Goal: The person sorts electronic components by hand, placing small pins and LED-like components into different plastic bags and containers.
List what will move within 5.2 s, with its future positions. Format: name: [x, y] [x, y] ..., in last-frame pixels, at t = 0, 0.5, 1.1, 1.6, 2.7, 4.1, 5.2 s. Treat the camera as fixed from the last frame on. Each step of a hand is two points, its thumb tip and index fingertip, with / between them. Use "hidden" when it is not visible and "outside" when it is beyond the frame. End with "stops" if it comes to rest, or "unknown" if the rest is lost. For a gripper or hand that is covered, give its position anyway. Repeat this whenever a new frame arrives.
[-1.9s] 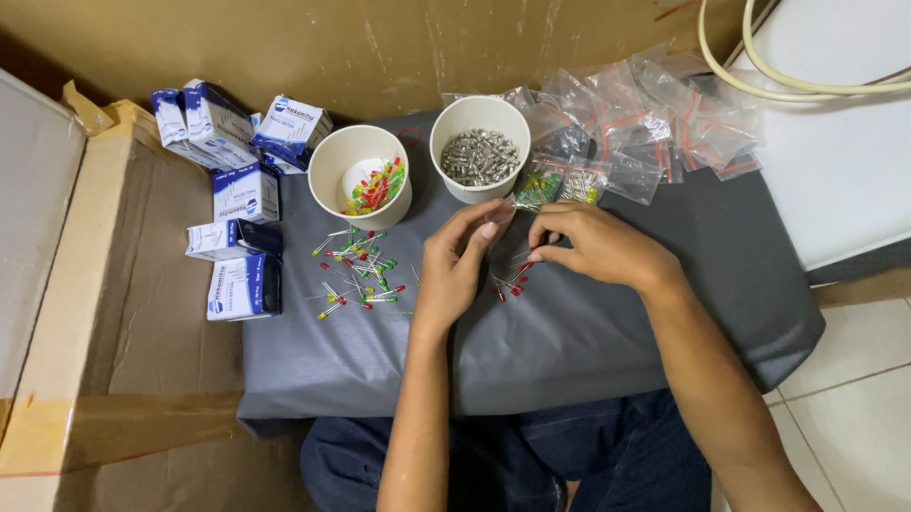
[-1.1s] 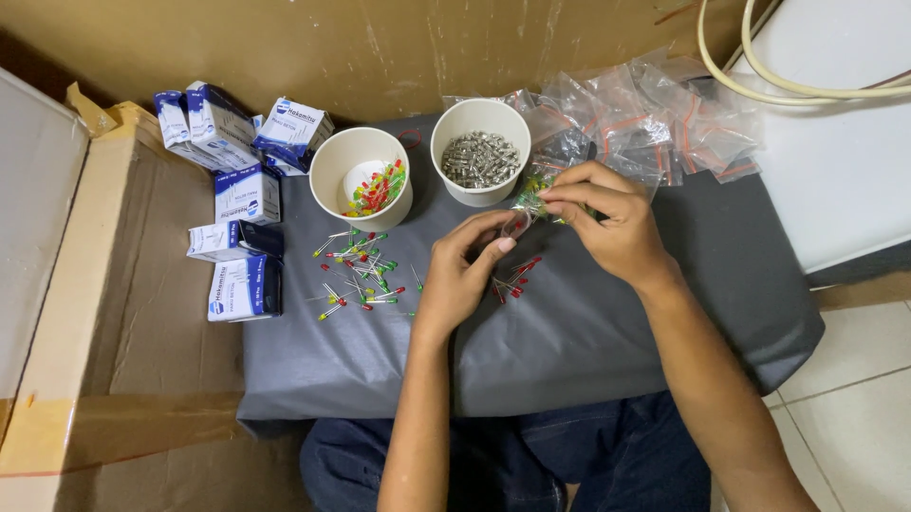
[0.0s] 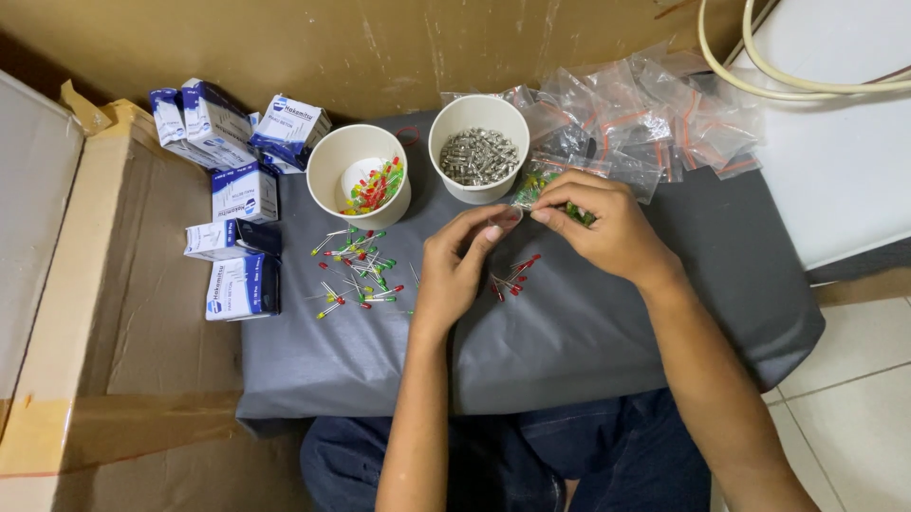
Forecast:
red LED: [531, 260] [528, 258] [520, 214] [513, 220] hidden hidden hidden
red LED: hidden hidden hidden [519, 271] [519, 234] [533, 208] hidden
right hand: [537, 212]/[532, 209] [539, 228]/[530, 227] [546, 199]/[541, 202] [542, 209]/[543, 199] [536, 223]/[538, 221] [549, 191]/[546, 195] [539, 194]/[541, 196]

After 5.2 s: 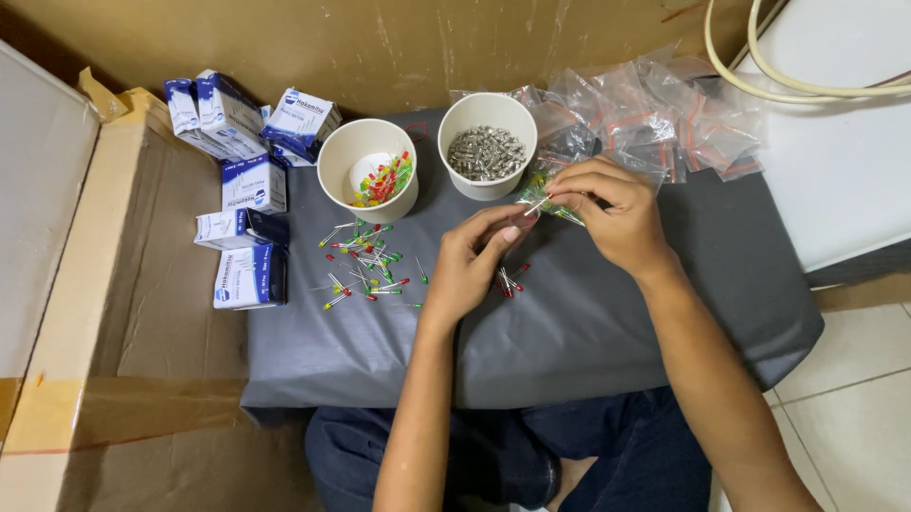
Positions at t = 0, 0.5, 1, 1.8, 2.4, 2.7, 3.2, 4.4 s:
small clear zip bag: [518, 228] [507, 225] [501, 218] [504, 220] [525, 238] [517, 234] [512, 229] [490, 220]
left hand: [519, 232]/[527, 212] [513, 229]/[518, 205] [503, 221]/[507, 197] [506, 222]/[512, 200] [519, 238]/[529, 216] [514, 232]/[522, 209] [514, 229]/[520, 204] [493, 222]/[497, 198]
right hand: [548, 189]/[550, 191] [546, 195]/[547, 185] [530, 266]/[525, 264] [552, 199]/[558, 200] [555, 187]/[559, 190] [556, 187]/[561, 190] [562, 181]/[563, 183] [524, 240]/[526, 233]

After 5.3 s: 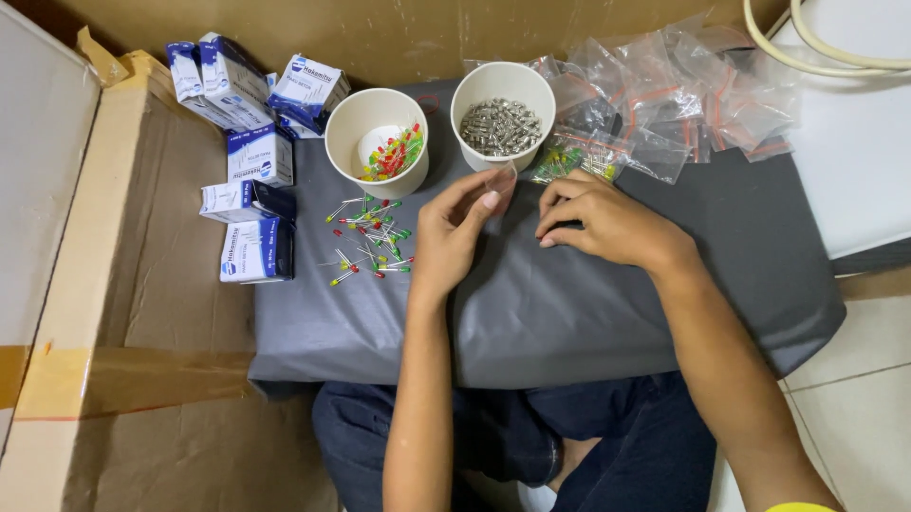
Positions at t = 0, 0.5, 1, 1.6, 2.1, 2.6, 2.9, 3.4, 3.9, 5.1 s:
small clear zip bag: [498, 192] [504, 196] [506, 195] [522, 200] [525, 202] [519, 201] [517, 202] [517, 201] [515, 196] [528, 204]
red LED: hidden [544, 232] [542, 214] [548, 180] [541, 193] hidden hidden hidden hidden hidden
pair of red LEDs: [517, 272] [517, 272] [517, 272] [517, 272] [517, 272] [517, 272] [543, 238] [542, 225] [543, 192] [547, 191]
left hand: [500, 195]/[501, 169] [505, 198]/[507, 171] [509, 199]/[509, 173] [525, 211]/[527, 185] [527, 212]/[529, 188] [522, 206]/[526, 181] [520, 204]/[525, 180] [520, 203]/[524, 179] [514, 201]/[520, 179] [527, 213]/[531, 190]
right hand: [544, 244]/[543, 239] [548, 225]/[549, 223] [552, 204]/[556, 206] [567, 170]/[567, 170] [564, 174]/[567, 171] [551, 212]/[546, 199] [555, 241]/[551, 231] [554, 216]/[556, 219] [563, 191]/[564, 187] [565, 180]/[575, 177]

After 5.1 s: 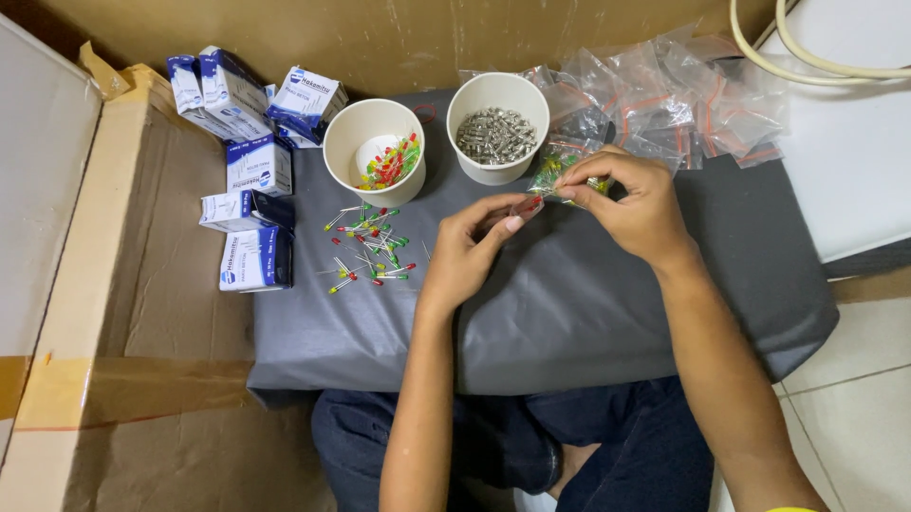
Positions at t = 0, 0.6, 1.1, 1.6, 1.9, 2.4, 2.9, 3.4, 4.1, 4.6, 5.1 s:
left hand: [522, 221]/[526, 198] [524, 223]/[527, 200] [518, 219]/[527, 199] [536, 237]/[528, 191] [535, 239]/[526, 202] [541, 240]/[528, 190] [536, 239]/[529, 209] [515, 214]/[519, 202] [525, 220]/[524, 211] stops
right hand: [560, 188]/[570, 185] [568, 178]/[578, 176] [548, 196]/[548, 181] [547, 207]/[554, 187] [538, 211]/[539, 204] [543, 204]/[547, 197] [547, 199]/[548, 201] [546, 198]/[545, 199] [540, 213]/[540, 214] stops

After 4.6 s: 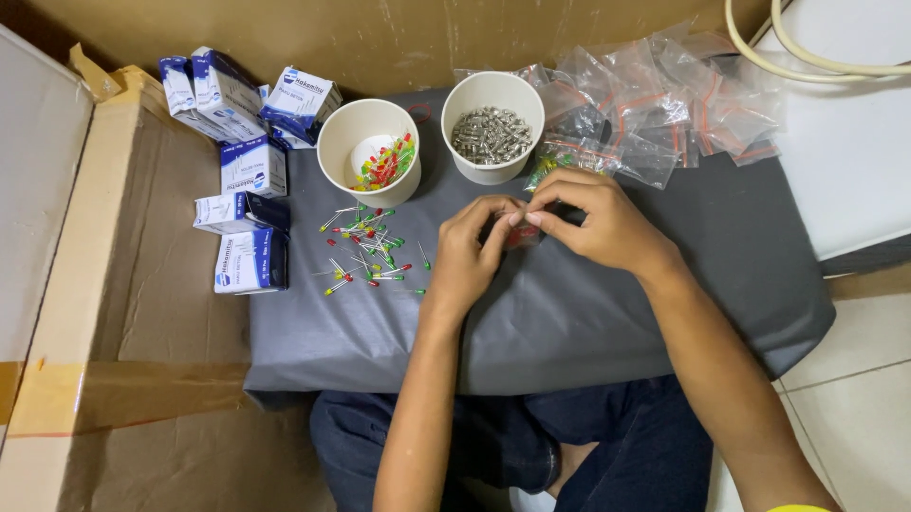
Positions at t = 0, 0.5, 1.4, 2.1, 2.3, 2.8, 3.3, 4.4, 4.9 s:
small clear zip bag: [521, 228] [522, 228] [527, 217] [537, 192] [576, 167] [601, 148] [599, 150] [592, 164] [592, 164]
left hand: [518, 216]/[521, 217] [518, 216]/[519, 216] [529, 223]/[526, 209] [533, 221]/[524, 195] [573, 200]/[568, 171] [601, 162]/[584, 128] [606, 171]/[608, 163] [509, 244]/[498, 220] [417, 302]/[401, 284]
right hand: [532, 215]/[529, 215] [533, 214]/[532, 216] [538, 204]/[536, 206] [548, 226]/[553, 205] [590, 197]/[593, 188] [622, 165]/[633, 138] [622, 184]/[612, 167] [575, 204]/[571, 192] [435, 275]/[428, 257]

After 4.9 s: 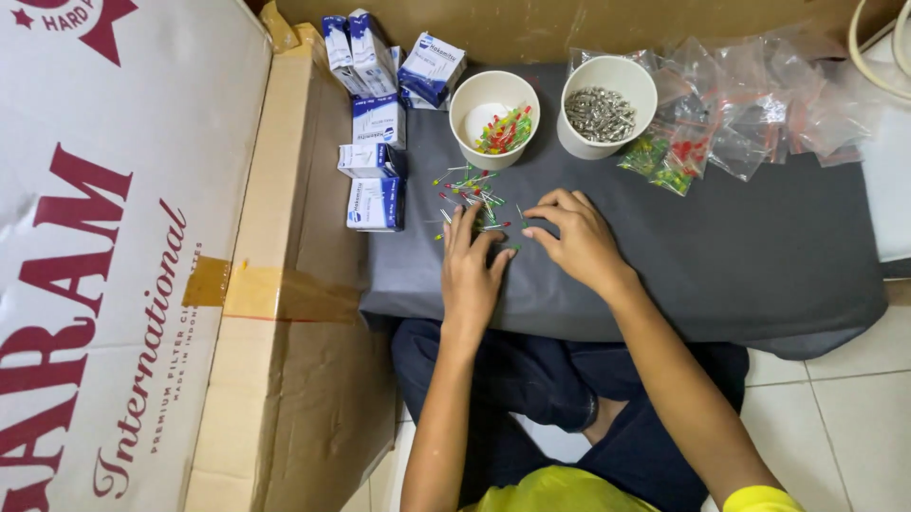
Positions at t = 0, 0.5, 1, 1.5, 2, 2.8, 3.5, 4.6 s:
left hand: [515, 255]/[504, 237] [515, 231]/[507, 214] [521, 235]/[513, 226] [521, 231]/[503, 213] [524, 233]/[522, 223] [625, 234]/[630, 223] [622, 231]/[621, 221] [533, 222]/[527, 212]
right hand: [531, 234]/[528, 218] [533, 231]/[531, 224] [533, 227]/[531, 221] [538, 223]/[540, 221] [543, 223]/[546, 222] [640, 233]/[643, 230] [634, 239]/[637, 231] [628, 221]/[626, 205]

